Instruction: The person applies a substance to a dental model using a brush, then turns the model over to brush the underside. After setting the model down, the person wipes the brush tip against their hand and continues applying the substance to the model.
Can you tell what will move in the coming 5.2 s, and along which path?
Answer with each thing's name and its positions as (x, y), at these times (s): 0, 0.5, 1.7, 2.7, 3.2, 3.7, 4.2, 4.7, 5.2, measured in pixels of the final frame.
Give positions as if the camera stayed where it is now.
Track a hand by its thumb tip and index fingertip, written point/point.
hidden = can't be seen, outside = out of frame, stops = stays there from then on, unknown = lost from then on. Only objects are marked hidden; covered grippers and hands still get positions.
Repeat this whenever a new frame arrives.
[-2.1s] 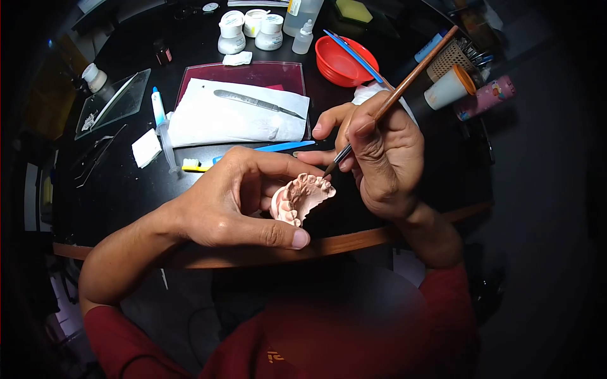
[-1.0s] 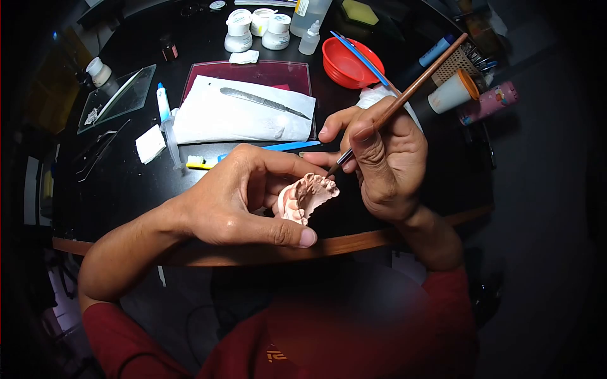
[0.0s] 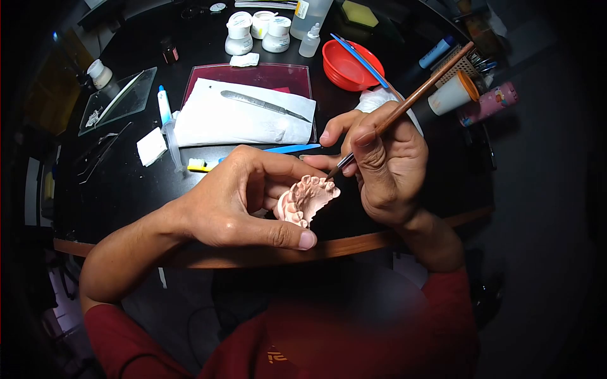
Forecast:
right hand: (363, 141)/(347, 122) (363, 140)/(350, 120) (358, 139)/(352, 137) (360, 143)/(353, 141) (363, 147)/(346, 132) (364, 146)/(349, 134) (358, 144)/(353, 140) (359, 143)/(353, 138) (358, 147)/(344, 132)

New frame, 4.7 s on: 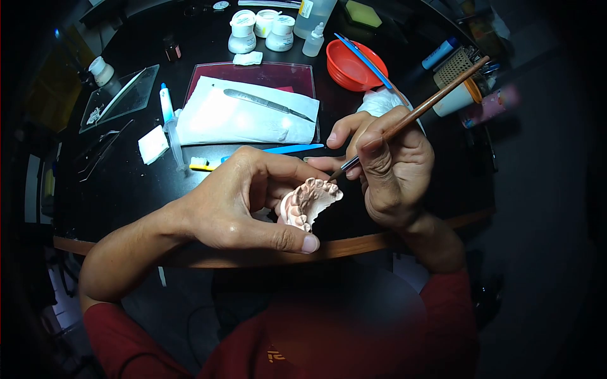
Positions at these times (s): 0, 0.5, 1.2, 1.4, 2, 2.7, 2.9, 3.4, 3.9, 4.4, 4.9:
wooden-handled brush: (408, 119) (401, 118) (406, 118) (405, 117) (408, 117) (405, 118) (406, 118) (409, 119) (407, 123) (408, 125) (407, 132)
left hand: (317, 248)/(333, 193) (314, 249)/(331, 194) (315, 248)/(330, 194) (315, 250)/(330, 194) (305, 255)/(330, 185) (314, 249)/(331, 187) (315, 248)/(332, 186) (309, 253)/(329, 187) (314, 250)/(330, 192) (315, 251)/(326, 195) (309, 257)/(319, 196)
right hand: (365, 145)/(358, 139) (364, 148)/(349, 133) (367, 146)/(352, 127) (365, 144)/(350, 129) (368, 141)/(353, 129) (362, 139)/(356, 141) (364, 142)/(357, 141) (366, 145)/(352, 136) (370, 150)/(357, 140) (363, 157)/(357, 146) (354, 162)/(351, 149)

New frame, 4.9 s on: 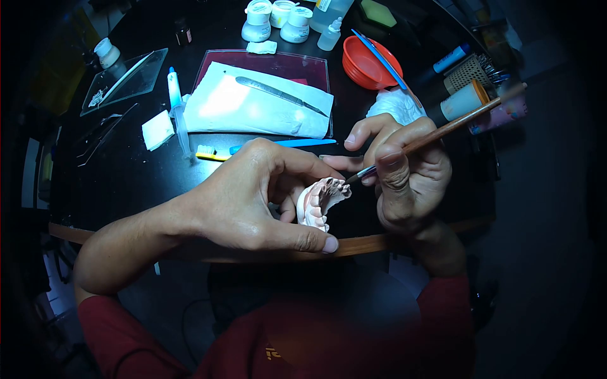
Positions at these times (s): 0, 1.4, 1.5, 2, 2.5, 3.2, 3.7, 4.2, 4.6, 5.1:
pale pink dental model: (320, 201) (311, 175) (311, 176) (311, 178) (311, 178) (312, 178) (312, 177) (313, 177) (311, 174) (311, 170)
wooden-handled brush: (433, 135) (401, 211) (401, 213) (401, 213) (399, 215) (412, 204) (407, 208) (405, 208) (400, 213) (396, 216)
left hand: (322, 256)/(332, 193) (331, 221)/(323, 146) (329, 220)/(323, 146) (327, 219)/(322, 148) (328, 219)/(323, 147) (336, 228)/(326, 158) (338, 223)/(327, 155) (339, 221)/(326, 157) (338, 215)/(324, 160) (334, 211)/(328, 159)
right hand: (380, 162)/(375, 147) (361, 187)/(376, 182) (360, 188)/(373, 183) (360, 188)/(373, 187) (356, 190)/(370, 187) (368, 179)/(379, 178) (354, 178)/(373, 184) (352, 178)/(371, 184) (352, 180)/(368, 180) (347, 182)/(363, 185)

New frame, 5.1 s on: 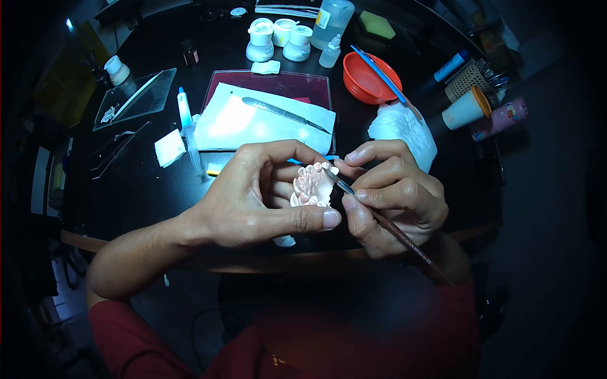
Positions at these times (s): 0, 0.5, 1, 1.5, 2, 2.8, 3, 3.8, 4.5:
pale pink dental model: (312, 187) (312, 186) (312, 186) (314, 166) (309, 163) (305, 192) (304, 193) (302, 199) (301, 197)
wooden-handled brush: (391, 227) (384, 229) (386, 229) (398, 231) (406, 201) (393, 189) (390, 190) (387, 195) (386, 201)
left hand: (333, 224)/(328, 176) (330, 221)/(331, 176) (330, 224)/(329, 177) (322, 185)/(327, 166) (281, 114)/(322, 159) (314, 134)/(307, 207) (314, 138)/(304, 210) (317, 143)/(308, 204) (316, 144)/(308, 201)
right hand: (345, 197)/(359, 199) (344, 200)/(356, 201) (344, 203)/(358, 203) (361, 202)/(370, 198) (366, 194)/(379, 185) (357, 188)/(369, 185) (356, 191)/(365, 190) (345, 198)/(356, 199) (341, 204)/(354, 204)

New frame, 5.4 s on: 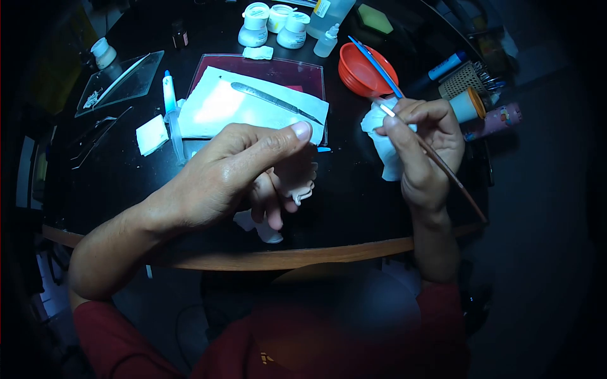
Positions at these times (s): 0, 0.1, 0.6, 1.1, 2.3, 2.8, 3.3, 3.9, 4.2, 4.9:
pale pink dental model: (296, 173) (296, 163) (290, 131) (295, 131) (292, 131) (283, 122) (270, 117) (271, 122) (272, 125) (297, 225)
wooden-handled brush: (432, 154) (441, 132) (413, 92) (438, 97) (355, 210) (347, 224) (333, 241) (348, 229) (348, 229) (326, 206)
left hand: (307, 112)/(300, 190) (303, 108)/(299, 168) (294, 111)/(296, 111) (290, 98)/(295, 122) (315, 153)/(289, 125) (304, 146)/(281, 110) (282, 142)/(246, 109) (283, 143)/(244, 113) (284, 146)/(247, 114) (290, 269)/(295, 211)
right hand: (388, 120)/(404, 115) (403, 95)/(408, 93) (388, 85)/(394, 86) (422, 83)/(423, 95) (328, 223)/(339, 215) (321, 235)/(336, 212) (303, 244)/(315, 224) (324, 224)/(336, 211) (319, 229)/(333, 216) (313, 230)/(311, 204)

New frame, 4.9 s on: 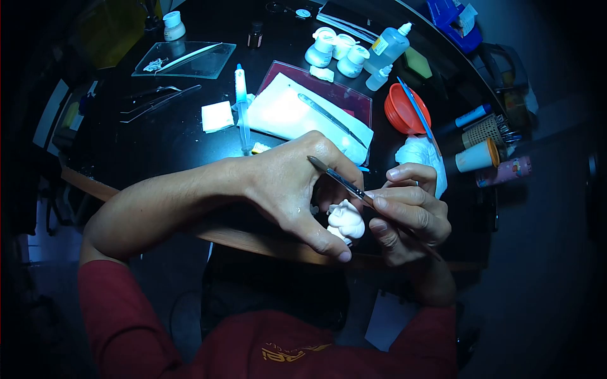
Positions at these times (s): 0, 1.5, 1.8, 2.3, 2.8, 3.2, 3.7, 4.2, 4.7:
wooden-handled brush: (377, 206) (396, 205) (400, 203) (409, 207) (413, 212) (412, 207) (422, 207) (418, 200) (409, 197)
left hand: (335, 255)/(345, 209) (333, 254)/(337, 215) (333, 252)/(338, 213) (332, 256)/(342, 217) (330, 257)/(349, 214) (331, 241)/(367, 199) (328, 236)/(374, 203) (327, 239)/(376, 204) (331, 238)/(369, 216)
right hand: (362, 224)/(370, 201) (394, 223)/(392, 201) (401, 219)/(401, 199) (404, 218)/(406, 201) (412, 220)/(412, 209) (410, 221)/(411, 207) (427, 221)/(419, 204) (428, 214)/(421, 199) (414, 208)/(410, 193)

